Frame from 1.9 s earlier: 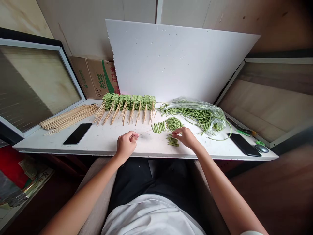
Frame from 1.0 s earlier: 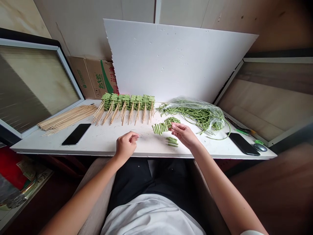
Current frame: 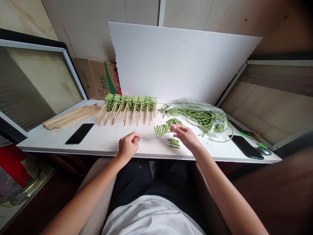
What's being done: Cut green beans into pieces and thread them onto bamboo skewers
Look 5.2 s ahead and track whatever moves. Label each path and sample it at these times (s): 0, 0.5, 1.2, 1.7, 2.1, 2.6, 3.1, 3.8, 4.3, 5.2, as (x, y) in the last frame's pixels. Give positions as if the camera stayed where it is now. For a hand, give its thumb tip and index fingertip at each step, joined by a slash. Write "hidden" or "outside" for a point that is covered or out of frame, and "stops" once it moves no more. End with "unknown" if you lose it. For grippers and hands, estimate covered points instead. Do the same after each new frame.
green bean piece: (171, 129) (169, 129) (169, 130) (169, 128) (168, 130) (165, 125) (165, 126) (165, 125) (165, 126) hidden
green bean piece: hidden hidden hidden hidden hidden hidden hidden (173, 137) (174, 139) (174, 127)
right hand: (174, 127)/(172, 127) (174, 127)/(171, 128) (173, 128)/(171, 127) (173, 127)/(172, 127) (170, 129)/(169, 130) (172, 136)/(172, 135) (173, 138)/(172, 139) (176, 137)/(173, 138) (176, 142)/(175, 144) (177, 127)/(174, 127)

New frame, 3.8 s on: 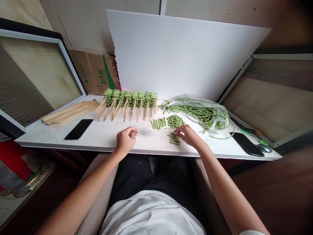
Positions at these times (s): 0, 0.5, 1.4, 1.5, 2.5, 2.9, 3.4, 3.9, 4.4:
green bean piece: (174, 134) (175, 135) (175, 124) (175, 124) (174, 124) (171, 124) (172, 125) (172, 125) (170, 126)
right hand: (176, 134)/(174, 134) (176, 139)/(176, 140) (178, 123)/(175, 124) (178, 123)/(175, 123) (175, 123)/(173, 124) (173, 124)/(171, 126) (172, 124)/(172, 126) (173, 124)/(172, 126) (171, 126)/(170, 128)

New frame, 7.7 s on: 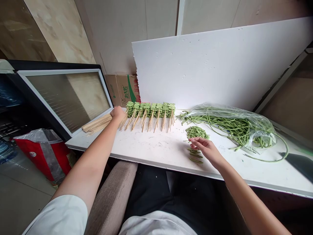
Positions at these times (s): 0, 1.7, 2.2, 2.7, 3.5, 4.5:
bamboo skewer: hidden hidden hidden (101, 122) (147, 113) (174, 132)
green bean piece: hidden hidden hidden hidden (204, 127) (219, 126)
left hand: (125, 115)/(123, 112) (95, 133)/(96, 133) unknown
right hand: (191, 139)/(189, 141) (197, 146)/(195, 147) (198, 148)/(197, 149) (198, 148)/(198, 149) (206, 127)/(204, 126) (222, 127)/(214, 126)

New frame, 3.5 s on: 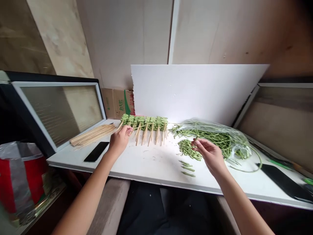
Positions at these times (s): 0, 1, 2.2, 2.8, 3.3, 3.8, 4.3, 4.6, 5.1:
bamboo skewer: (144, 127) (169, 146) (166, 149) (165, 148) (167, 151) (167, 152) (168, 151) (166, 152) (167, 150)
green bean piece: (195, 142) (207, 142) (202, 144) (200, 142) (201, 143) (201, 143) (202, 142) (197, 146) (197, 145)
left hand: (129, 130)/(131, 130) (153, 149)/(154, 150) (146, 150)/(154, 153) (149, 150)/(155, 152) (149, 154)/(158, 155) (148, 156)/(157, 157) (159, 154)/(160, 156) (148, 154)/(156, 156) (156, 153)/(158, 153)
right hand: (197, 142)/(195, 141) (209, 143)/(203, 141) (204, 143)/(199, 145) (202, 143)/(200, 144) (202, 143)/(200, 144) (201, 144)/(199, 144) (203, 144)/(200, 143) (198, 147)/(195, 146) (198, 146)/(197, 147)

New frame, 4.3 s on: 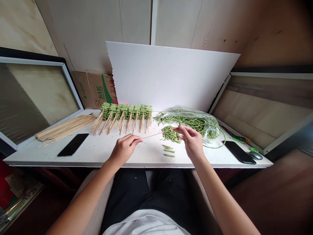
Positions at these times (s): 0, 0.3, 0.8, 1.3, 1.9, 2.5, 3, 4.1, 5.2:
green bean piece: (179, 125) (175, 129) (176, 128) (163, 136) (162, 135) (158, 132) stops
green bean piece: hidden hidden hidden hidden hidden (169, 147) (179, 126) (176, 129) (173, 129)
left hand: (140, 140)/(141, 141) (130, 141)/(138, 142) (138, 139)/(140, 140) (134, 147)/(143, 148) (141, 141)/(142, 144) (137, 140)/(139, 141) (137, 140)/(140, 141) (134, 140)/(138, 142) (136, 139)/(140, 140)
right hand: (180, 127)/(178, 127) (175, 130)/(174, 129) (176, 129)/(176, 130) (163, 137)/(164, 138) (163, 137)/(162, 137) (166, 145)/(167, 145) (180, 127)/(177, 128) (176, 130)/(175, 130) (174, 130)/(172, 130)

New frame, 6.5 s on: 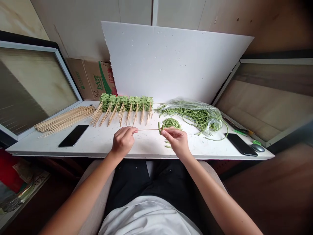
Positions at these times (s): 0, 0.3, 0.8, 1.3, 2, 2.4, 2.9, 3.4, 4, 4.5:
green bean piece: (162, 129) (162, 129) (160, 125) stops
green bean piece: (170, 140) (170, 140) (170, 140) (170, 141) (177, 123) (176, 122) stops
left hand: (128, 132)/(137, 132) (129, 132)/(139, 133) (132, 129)/(137, 130) (133, 128)/(136, 130) (130, 127)/(134, 128) (131, 128)/(135, 129) (130, 129)/(135, 130) stops
right hand: (161, 132)/(161, 133) (161, 132)/(161, 134) (163, 138)/(161, 133) (171, 142)/(169, 141) (177, 123)/(175, 122) (177, 122)/(174, 121) (177, 122)/(174, 123) stops

